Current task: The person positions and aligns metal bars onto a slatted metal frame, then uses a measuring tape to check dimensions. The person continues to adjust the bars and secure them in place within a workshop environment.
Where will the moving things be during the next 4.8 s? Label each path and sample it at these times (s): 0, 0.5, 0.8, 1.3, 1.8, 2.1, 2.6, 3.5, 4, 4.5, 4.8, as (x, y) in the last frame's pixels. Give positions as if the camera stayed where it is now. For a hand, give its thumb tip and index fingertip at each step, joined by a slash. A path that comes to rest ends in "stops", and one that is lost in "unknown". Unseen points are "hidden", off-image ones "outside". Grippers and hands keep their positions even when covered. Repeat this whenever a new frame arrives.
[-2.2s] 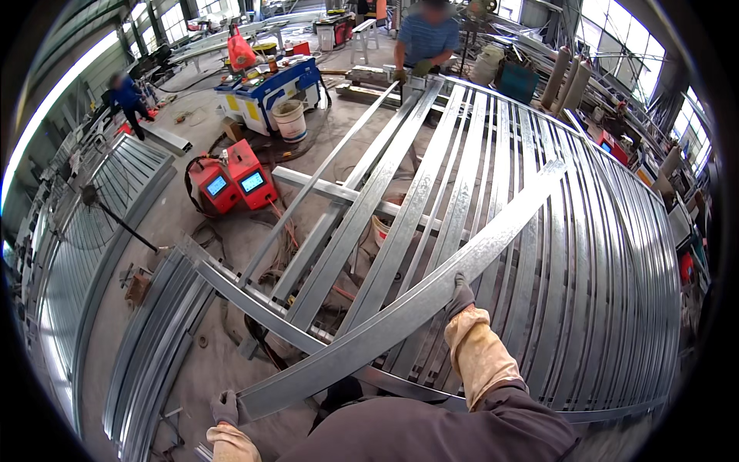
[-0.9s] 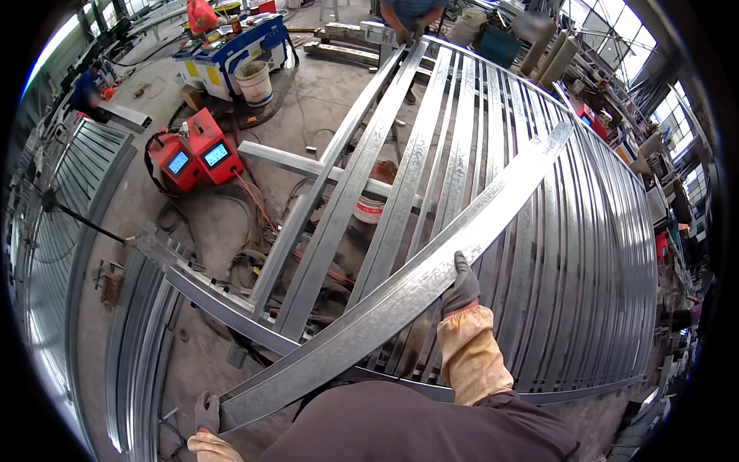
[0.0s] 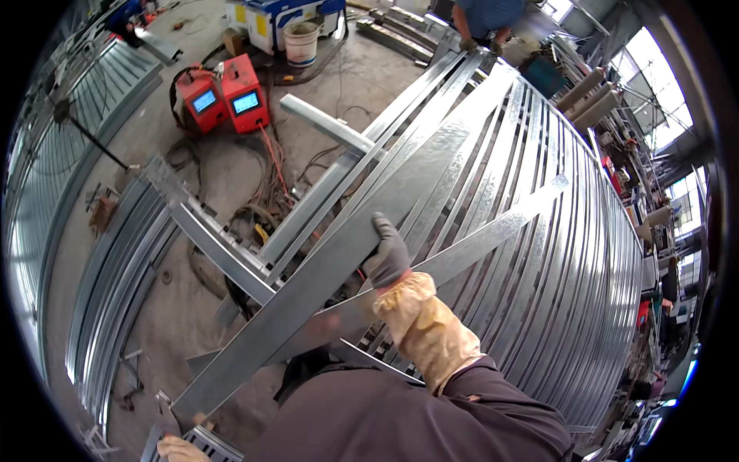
wide galvanized metal bar: (364, 225) (338, 182) (329, 154) (336, 144) (336, 146) (337, 153) (319, 157) (292, 144) (285, 153) (281, 153) (287, 152)
left hand: (161, 398)/(160, 396) (184, 388)/(171, 384) (200, 346)/(190, 349) (261, 260)/(245, 277) (274, 242)/(259, 260) (272, 240)/(256, 254) (270, 245)/(252, 215) (216, 224)/(188, 215) (214, 226)/(189, 200) stops
right hand: (377, 216)/(367, 214) (345, 169)/(332, 171) (308, 174)/(296, 176) (344, 128)/(337, 136) (354, 125)/(347, 133) (352, 127)/(347, 135) (307, 175)/(304, 175) (287, 142)/(284, 150) stops

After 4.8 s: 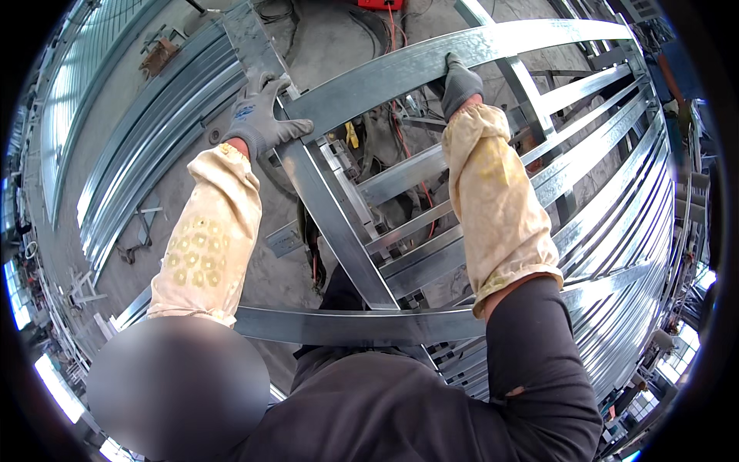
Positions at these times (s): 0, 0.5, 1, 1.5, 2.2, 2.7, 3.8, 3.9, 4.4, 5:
wide galvanized metal bar: (433, 60) (448, 62) (461, 64) (461, 68) (461, 58) (446, 41) stops
wide galvanized metal bar: (445, 326) (445, 326) (445, 326) (445, 326) (445, 326) (445, 326) (530, 292) (544, 261) (558, 178) (567, 161)
right hand: (451, 52)/(441, 58) (457, 22)/(461, 26) (353, 67)/(370, 72) (354, 70)/(371, 76) (360, 90)/(364, 62) (455, 173)/(460, 142) (555, 260)/(547, 250) (562, 228)/(555, 218) (569, 141)/(566, 133) (577, 132)/(575, 126)

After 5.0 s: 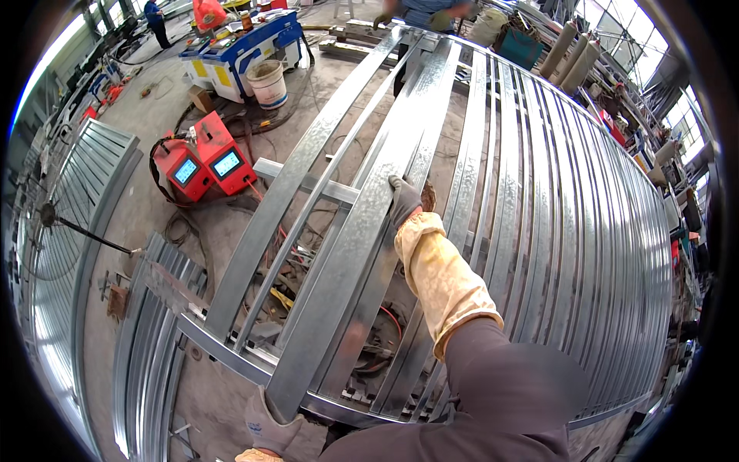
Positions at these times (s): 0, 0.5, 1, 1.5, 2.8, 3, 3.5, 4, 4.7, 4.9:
wide galvanized metal bar: (365, 225) (366, 206) (353, 194) (363, 194) (338, 244) (331, 236) (315, 250) (321, 247) (311, 260) (314, 258)
left hand: (301, 420)/(261, 389) (306, 405)/(267, 373) (303, 390)/(263, 358) (305, 386)/(266, 355) (305, 367)/(267, 336) (307, 369)/(266, 340) (301, 363)/(255, 338) (291, 363)/(245, 348) (279, 359)/(262, 360) (279, 359)/(262, 362)
right hand: (392, 174)/(392, 169) (385, 158)/(388, 154) (376, 148)/(380, 147) (373, 156)/(378, 153) (345, 210)/(359, 186) (306, 271)/(302, 246) (291, 294)/(287, 280) (286, 287)/(290, 276) (271, 298)/(285, 291) (270, 294)/(282, 284)

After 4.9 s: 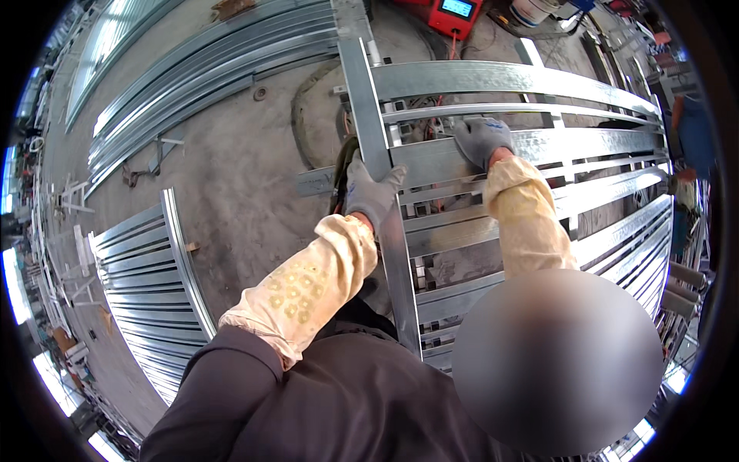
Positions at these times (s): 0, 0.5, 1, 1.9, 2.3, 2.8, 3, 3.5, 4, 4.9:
left hand: (393, 169)/(368, 155) (386, 166)/(363, 155) (383, 167)/(359, 156) (386, 163)/(361, 154) (387, 162)/(360, 153) (385, 161)/(359, 150) (385, 161)/(368, 149) (376, 148)/(361, 139) (400, 170)/(388, 121) (419, 175)/(434, 141)
right hand: (454, 120)/(461, 125) (449, 120)/(455, 127) (449, 121)/(456, 130) (451, 111)/(470, 81) (458, 101)/(480, 75) (447, 127)/(465, 97) (444, 126)/(462, 97) (441, 136)/(465, 107) (438, 363)/(464, 354) (403, 395)/(428, 400)

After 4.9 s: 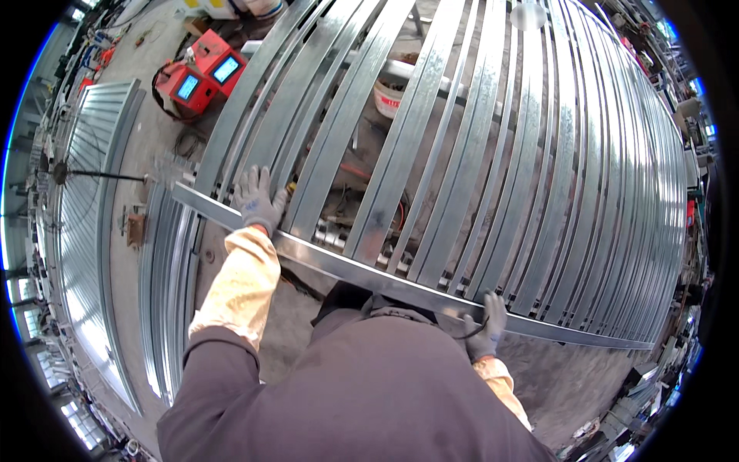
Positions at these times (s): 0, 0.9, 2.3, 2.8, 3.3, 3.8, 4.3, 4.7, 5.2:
measuring tape: hidden hidden (536, 42) (488, 10) (495, 86) (597, 211) (624, 314) (621, 334) (624, 319)
left hand: (279, 192)/(261, 168) (317, 193)/(298, 161) (531, 35)/(535, 44) (500, 22)/(513, 29) (502, 115)/(507, 118) (593, 233)/(594, 238) (610, 345)/(605, 350) (629, 372)/(622, 373) (646, 227)/(641, 211)
right hand: (469, 318)/(492, 299) (526, 314)/(514, 303) (516, 315)/(515, 323) (542, 310)/(533, 326) (535, 307)/(528, 329) (555, 368)/(549, 360) (609, 360)/(608, 353) (621, 360)/(620, 358) (630, 363)/(630, 362)

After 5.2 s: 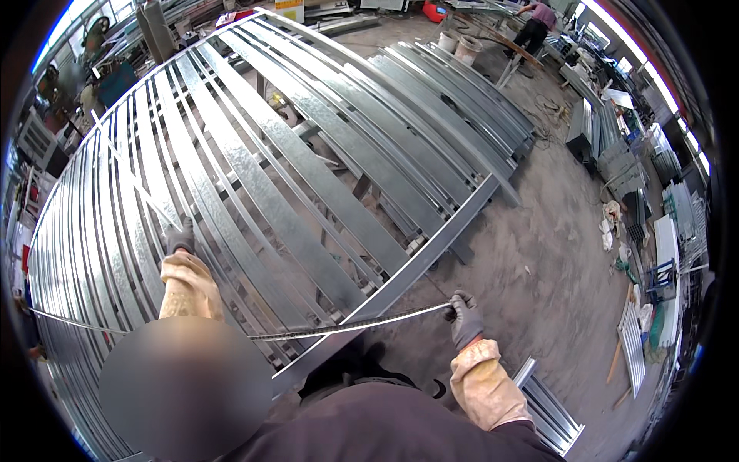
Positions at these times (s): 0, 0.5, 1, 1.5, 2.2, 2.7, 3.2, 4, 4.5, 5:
measuring tape: (283, 336) (277, 322) (207, 274) (264, 257) (266, 252) (292, 248) (319, 268) (354, 218) (358, 223) (351, 217)
narrow metal bar: (136, 185) (119, 177) (188, 144) (312, 100) (329, 119) (344, 140) (351, 181) (380, 132) stops
left hand: (189, 218)/(168, 225) (165, 224)/(169, 233) (248, 192)/(243, 193) (370, 182)/(365, 189) (395, 204)/(388, 210) (402, 200)/(381, 209) (387, 222)/(368, 230) (429, 206)/(424, 206) (429, 211)/(424, 211) (428, 210)/(425, 200)
right hand: (455, 297)/(457, 293) (457, 263)/(458, 259) (448, 225)/(448, 223) (453, 229)/(452, 226) (456, 223)/(455, 222) (464, 227)/(462, 227) (469, 250)/(466, 249) (496, 189)/(494, 186) (489, 187)/(490, 187) (488, 188)/(489, 189)

